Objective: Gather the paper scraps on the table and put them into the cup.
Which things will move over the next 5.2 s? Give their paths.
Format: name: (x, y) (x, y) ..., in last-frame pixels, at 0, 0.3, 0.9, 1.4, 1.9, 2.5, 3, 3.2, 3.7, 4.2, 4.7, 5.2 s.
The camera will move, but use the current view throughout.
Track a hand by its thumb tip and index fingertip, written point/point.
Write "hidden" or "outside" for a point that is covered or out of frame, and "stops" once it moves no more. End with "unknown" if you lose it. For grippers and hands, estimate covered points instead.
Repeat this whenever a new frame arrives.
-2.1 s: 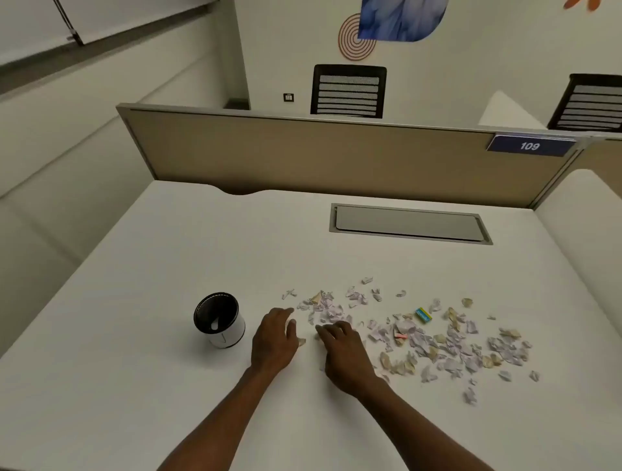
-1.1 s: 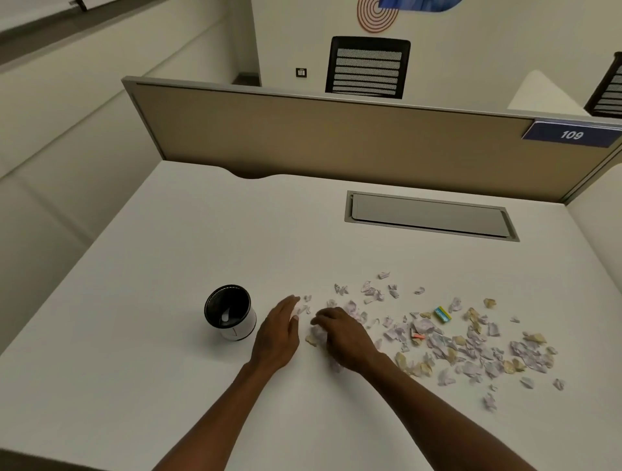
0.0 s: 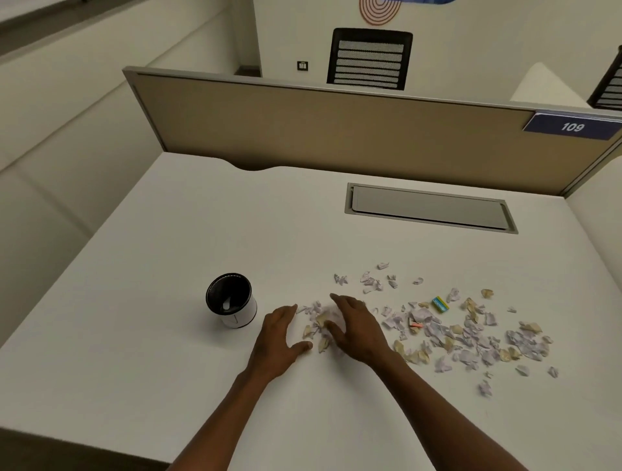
bunch of crumpled paper scraps: (317, 326) (319, 329) (322, 323) (305, 305) (242, 281) (230, 302) stops
left hand: (311, 341)/(293, 304) (322, 356)/(310, 293) (312, 334)/(321, 321) (301, 313)/(300, 298) (238, 291)/(237, 278) (231, 300)/(226, 276) (313, 310)/(311, 293) (328, 311)/(326, 290) (318, 334)/(321, 313) (297, 341)/(289, 314) (297, 343)/(290, 316) (301, 341)/(303, 320)
right hand: (327, 320)/(333, 291) (321, 358)/(322, 297) (320, 326)/(320, 321) (300, 307)/(300, 294) (239, 285)/(239, 272) (277, 290)/(259, 271) (369, 330)/(362, 318) (369, 347)/(362, 325) (378, 337)/(370, 312) (365, 328)/(358, 299) (316, 345)/(317, 321) (384, 362)/(385, 342)

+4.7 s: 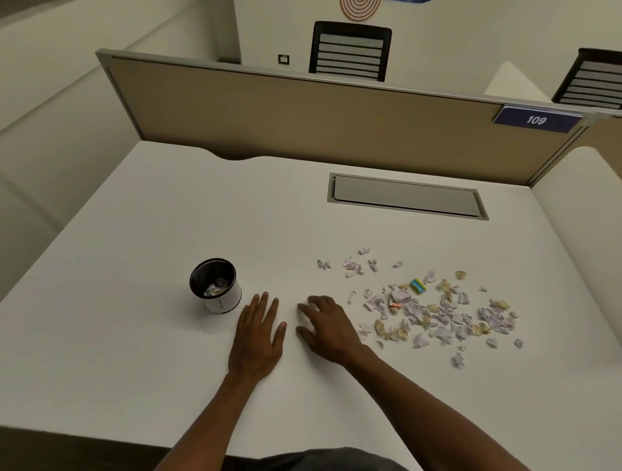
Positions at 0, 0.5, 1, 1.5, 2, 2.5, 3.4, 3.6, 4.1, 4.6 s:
bunch of crumpled paper scraps: (331, 328) (332, 331) (331, 329) (328, 329) (323, 321) (272, 282) (227, 285) (217, 285) stops
left hand: (282, 325)/(275, 301) (286, 323)/(288, 304) (324, 336)/(312, 307) (320, 337)/(321, 309) (317, 326)/(323, 314) (264, 289)/(267, 275) (239, 293)/(232, 271) (285, 319)/(279, 297) (289, 312)/(282, 288) (307, 286)/(302, 265)
right hand: (301, 326)/(302, 304) (366, 339)/(367, 322) (349, 334)/(357, 315) (339, 341)/(338, 321) (320, 328)/(321, 319) (272, 294)/(268, 280) (253, 275)/(248, 268) (313, 282)/(313, 274) (355, 264)/(358, 248) (332, 296)/(331, 278)

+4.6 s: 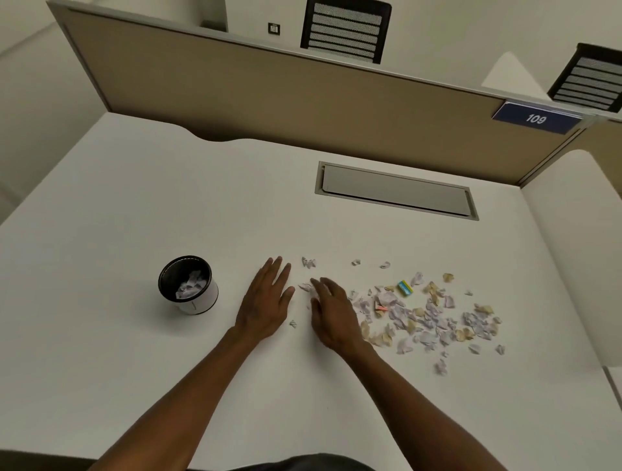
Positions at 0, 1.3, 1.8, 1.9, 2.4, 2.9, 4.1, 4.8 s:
bunch of crumpled paper scraps: (310, 291) (318, 312) (319, 316) (320, 317) (319, 317) (317, 317) (317, 319) (238, 266)
left hand: (289, 287)/(286, 264) (295, 304)/(298, 288) (286, 329)/(286, 311) (279, 326)/(275, 303) (291, 329)/(282, 301) (300, 326)/(299, 289) (314, 325)/(313, 327) (232, 274)/(234, 264)
right hand: (316, 299)/(316, 279) (350, 328)/(354, 303) (349, 346)/(346, 319) (360, 340)/(358, 313) (330, 342)/(354, 307) (335, 327)/(345, 299) (314, 326)/(318, 318) (236, 281)/(240, 272)

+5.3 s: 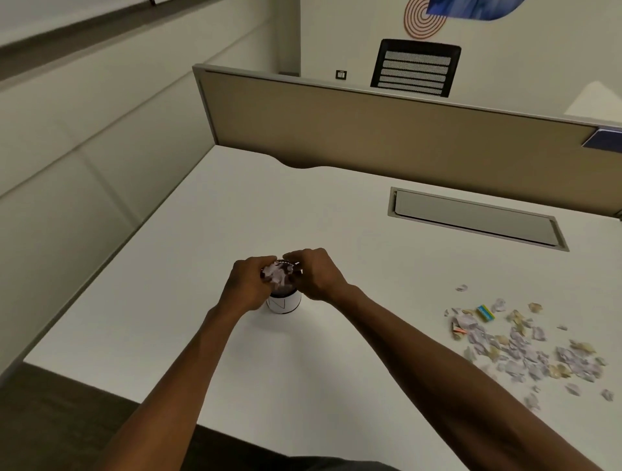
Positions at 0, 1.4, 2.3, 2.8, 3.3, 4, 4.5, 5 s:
bunch of crumpled paper scraps: (476, 338) (476, 338) (454, 356) (444, 361) (443, 364) (445, 368) (446, 359) (439, 359)
left hand: (276, 283)/(276, 263) (407, 349)/(413, 331) (431, 358)/(449, 342) (434, 338)/(443, 322) (433, 339)/(443, 322) (468, 332)/(476, 315) (439, 320)/(446, 316) (428, 353)/(426, 328)
right hand: (292, 278)/(288, 258) (463, 378)/(473, 357) (480, 358)/(487, 333) (476, 352)/(476, 330) (466, 362)/(463, 340) (491, 379)/(489, 358) (463, 370)/(460, 348) (457, 354)/(453, 340)

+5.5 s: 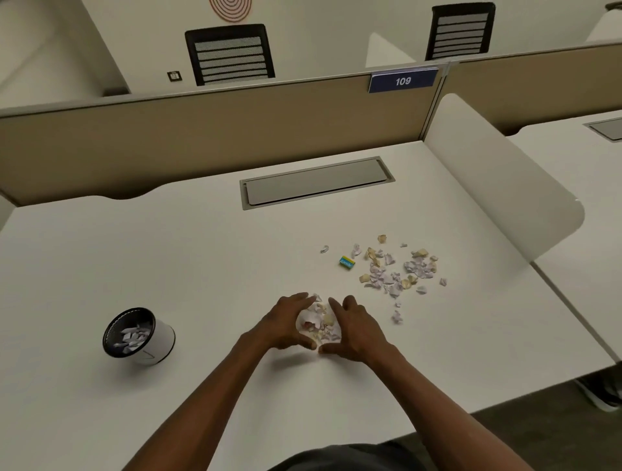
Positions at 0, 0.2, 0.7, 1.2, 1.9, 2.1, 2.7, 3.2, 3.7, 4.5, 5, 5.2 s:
bunch of crumpled paper scraps: (319, 324) (315, 323) (318, 316) (270, 297) (130, 319) (121, 330) (134, 336) stops
left hand: (315, 346)/(312, 296) (309, 342)/(312, 307) (309, 325)/(311, 313) (256, 311)/(258, 296) (118, 331)/(114, 319) (117, 341)/(110, 324) (129, 350)/(124, 333) (252, 335)/(251, 318) (293, 326)/(289, 301) stops
right hand: (319, 349)/(332, 299) (318, 331)/(324, 315) (315, 325)/(316, 310) (263, 309)/(260, 296) (124, 332)/(125, 318) (115, 339)/(118, 325) (185, 327)/(171, 318) (300, 332)/(302, 309) (389, 327)/(395, 309) (363, 306)/(362, 285) (344, 323)/(336, 308) (366, 294)/(370, 275)

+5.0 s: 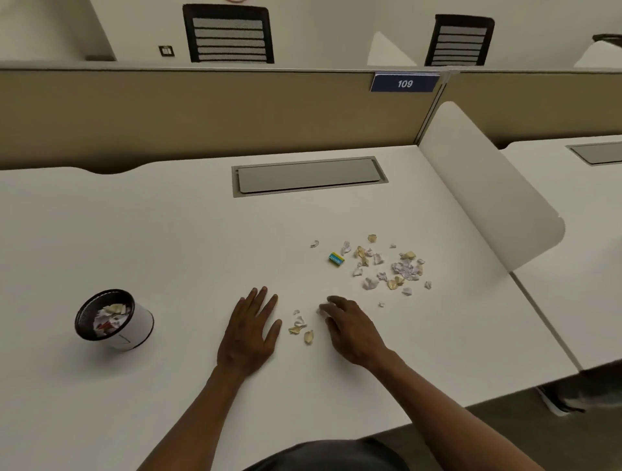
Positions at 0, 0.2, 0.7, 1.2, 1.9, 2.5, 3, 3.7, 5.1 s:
bunch of crumpled paper scraps: (302, 327) (302, 327) (302, 327) (316, 327) (324, 337) (319, 330) (313, 328) (196, 294) (94, 320)
left hand: (276, 321)/(273, 295) (276, 321)/(273, 294) (276, 321)/(273, 294) (276, 321)/(273, 294) (290, 326)/(283, 309) (318, 343)/(311, 302) (311, 330)/(310, 321) (209, 286)/(203, 276) (151, 334)/(158, 317)
right hand: (330, 319)/(323, 304) (354, 291)/(359, 273) (344, 278)/(351, 259) (336, 317)/(338, 299) (339, 328)/(358, 305) (316, 348)/(326, 306) (308, 327)/(312, 321) (211, 291)/(207, 282) (252, 308)/(255, 291)

